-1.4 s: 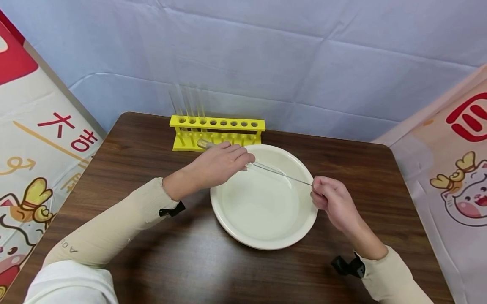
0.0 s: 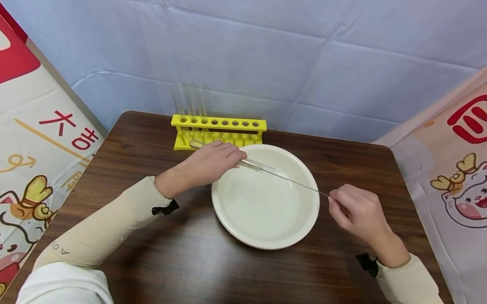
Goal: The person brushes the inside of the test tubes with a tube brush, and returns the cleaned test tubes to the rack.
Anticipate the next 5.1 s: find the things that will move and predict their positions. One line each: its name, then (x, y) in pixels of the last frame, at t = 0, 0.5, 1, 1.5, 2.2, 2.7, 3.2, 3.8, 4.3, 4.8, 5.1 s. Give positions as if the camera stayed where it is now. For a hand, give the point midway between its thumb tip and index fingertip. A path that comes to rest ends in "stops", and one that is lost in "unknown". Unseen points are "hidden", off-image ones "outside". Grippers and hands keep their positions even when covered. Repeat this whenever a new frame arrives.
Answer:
wire tube brush: (274, 174) (278, 174) (283, 175) (288, 176) (294, 177) (298, 178) (301, 179) (305, 179) stops
right hand: (338, 200) (348, 199) (353, 198) (358, 199) (363, 200) (367, 201) (369, 200) (373, 201) stops

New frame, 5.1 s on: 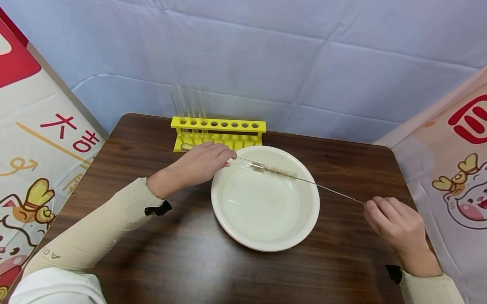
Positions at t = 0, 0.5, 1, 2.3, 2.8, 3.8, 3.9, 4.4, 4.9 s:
wire tube brush: (307, 182) (308, 181) (305, 178) (284, 175) (267, 172) (251, 167) (252, 168) (251, 169) (253, 171)
clear glass test tube: (223, 157) (223, 157) (220, 155) (229, 158) (236, 159) (243, 162) stops
right hand: (374, 204) (374, 204) (367, 206) (348, 194) (331, 192) (310, 190) (311, 190) (311, 193) (312, 198)

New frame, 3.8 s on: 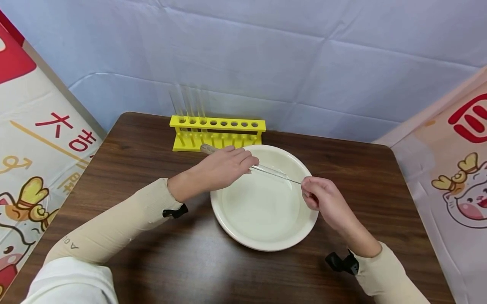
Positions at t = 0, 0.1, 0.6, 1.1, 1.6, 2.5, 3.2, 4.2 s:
wire tube brush: (252, 167) (252, 167) (252, 169) (254, 171) (262, 173) (273, 176) (281, 179) (291, 183)
clear glass test tube: (243, 162) (243, 162) (243, 163) (242, 164) (240, 164) (235, 162) (231, 163) (223, 162)
left hand: (258, 168) (258, 168) (257, 169) (256, 170) (254, 169) (250, 169) (246, 168) (238, 166)
right hand: (311, 190) (313, 190) (312, 193) (314, 198) (328, 197) (342, 199) (350, 204) (360, 211)

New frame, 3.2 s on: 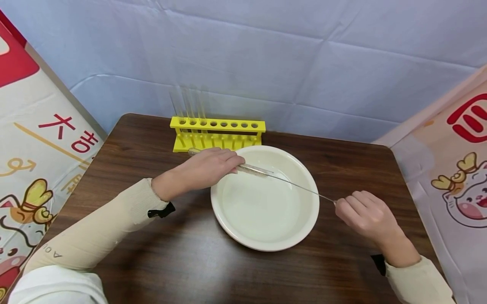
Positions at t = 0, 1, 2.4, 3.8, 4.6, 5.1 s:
wire tube brush: (280, 179) (290, 183) (302, 184) (311, 191) (304, 188) (303, 187)
clear glass test tube: (231, 163) (223, 162) (209, 157) (204, 129) (196, 110) (209, 102)
left hand: (246, 168) (238, 166) (225, 162) (212, 135) (209, 107) (220, 100)
right hand: (348, 203) (358, 211) (369, 208) (366, 207) (355, 207) (353, 207)

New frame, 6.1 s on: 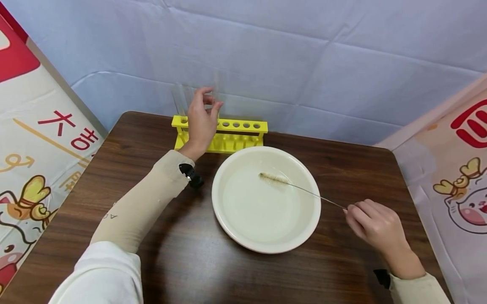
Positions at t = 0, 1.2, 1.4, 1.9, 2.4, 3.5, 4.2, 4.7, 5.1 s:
clear glass test tube: (218, 101) (216, 111) (216, 112) (216, 115) stops
left hand: (224, 97) (222, 113) (222, 113) (223, 116) (222, 118) (221, 119) (221, 119) (217, 117) (212, 111)

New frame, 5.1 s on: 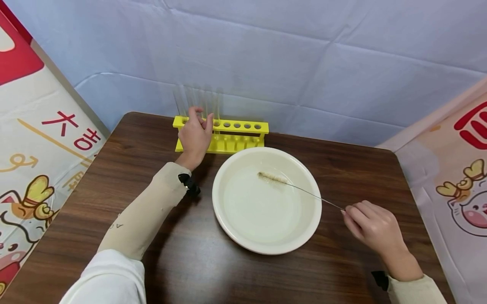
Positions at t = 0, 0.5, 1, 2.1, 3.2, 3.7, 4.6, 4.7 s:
clear glass test tube: (205, 115) (206, 115) (206, 115) (205, 100) (207, 112) (214, 132) (210, 142) (210, 143)
left hand: (213, 112) (211, 110) (212, 110) (215, 99) (221, 105) (231, 129) (227, 142) (228, 143)
right hand: (351, 211) (351, 211) (350, 212) (350, 212) (353, 213) (356, 208) (367, 206) (371, 203)

